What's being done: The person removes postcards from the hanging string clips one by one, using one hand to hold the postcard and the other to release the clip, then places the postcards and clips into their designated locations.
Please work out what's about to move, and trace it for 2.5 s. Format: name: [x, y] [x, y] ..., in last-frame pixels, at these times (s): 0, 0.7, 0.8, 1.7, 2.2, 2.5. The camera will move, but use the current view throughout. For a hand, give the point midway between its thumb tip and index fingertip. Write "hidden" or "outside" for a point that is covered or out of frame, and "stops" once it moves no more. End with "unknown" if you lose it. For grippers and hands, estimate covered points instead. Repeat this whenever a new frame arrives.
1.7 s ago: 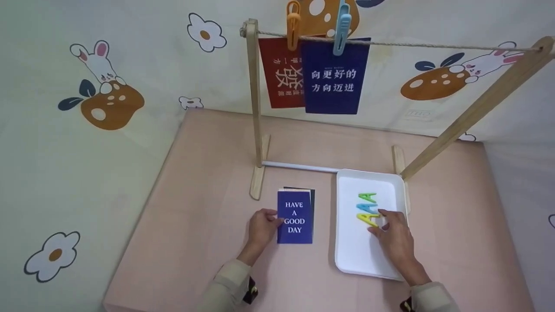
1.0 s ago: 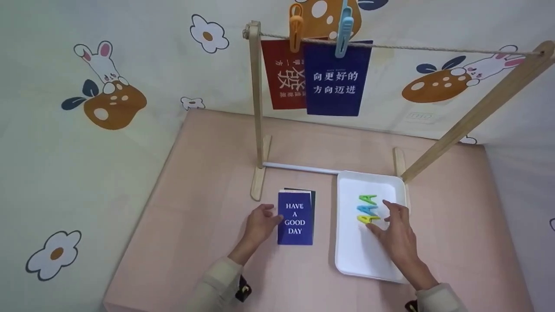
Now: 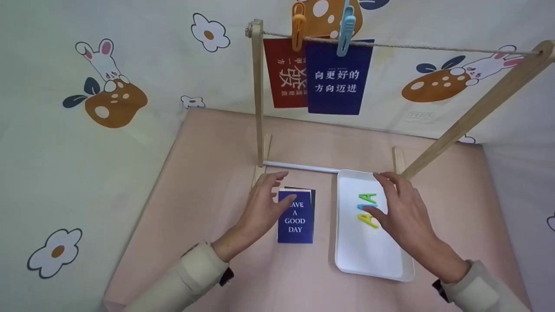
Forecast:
left hand: [288, 188] [294, 159] [296, 153] [293, 98] [300, 89] [308, 86]
right hand: [366, 196] [364, 161] [364, 151] [355, 78] [330, 27] outside

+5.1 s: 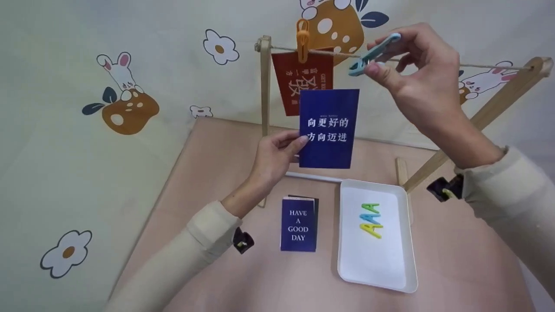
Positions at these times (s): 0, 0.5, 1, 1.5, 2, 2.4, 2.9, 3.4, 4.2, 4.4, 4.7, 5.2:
blue postcard with Chinese text: [328, 129] [323, 149] [308, 177] [297, 204] [297, 221] [299, 227] [295, 231] stops
large pale blue clip: [375, 55] [374, 95] [364, 133] [368, 176] [366, 211] [366, 225] [369, 239] [370, 242] stops
left hand: [303, 139] [300, 159] [287, 186] [279, 214] [281, 230] [282, 237] [277, 239] [277, 237] [277, 235] [276, 234] [276, 236] [271, 231]
right hand: [367, 55] [374, 93] [364, 138] [365, 180] [363, 214] [364, 228] [366, 242] [369, 246] [370, 247] [370, 249] [371, 251] [371, 245]

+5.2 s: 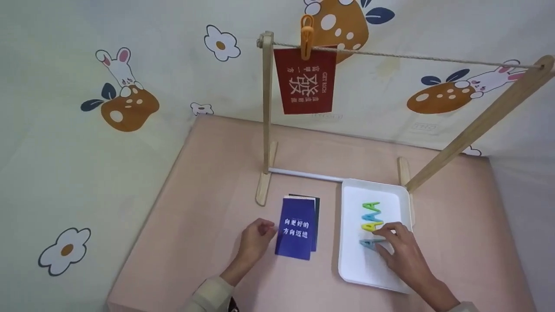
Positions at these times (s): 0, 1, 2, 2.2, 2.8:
left hand: [271, 230] [281, 174] [288, 104] [288, 96] [286, 109]
right hand: [372, 245] [349, 179] [318, 75] [308, 54] [295, 20]

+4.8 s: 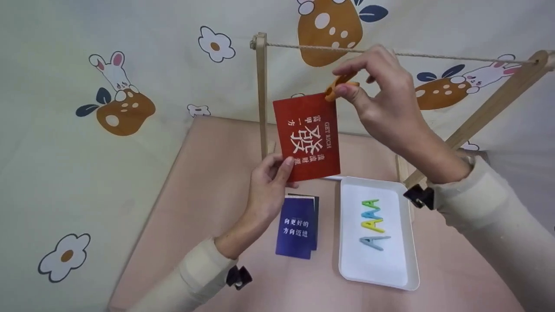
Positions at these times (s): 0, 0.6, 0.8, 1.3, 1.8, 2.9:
red postcard: [307, 139] [290, 174] [290, 185] [288, 213] [288, 233] [296, 230]
orange clip: [341, 86] [348, 132] [354, 152] [363, 199] [369, 225] [368, 251]
left hand: [289, 160] [272, 192] [272, 199] [273, 224] [274, 243] [276, 237]
right hand: [332, 83] [345, 133] [353, 153] [357, 202] [362, 228] [365, 254]

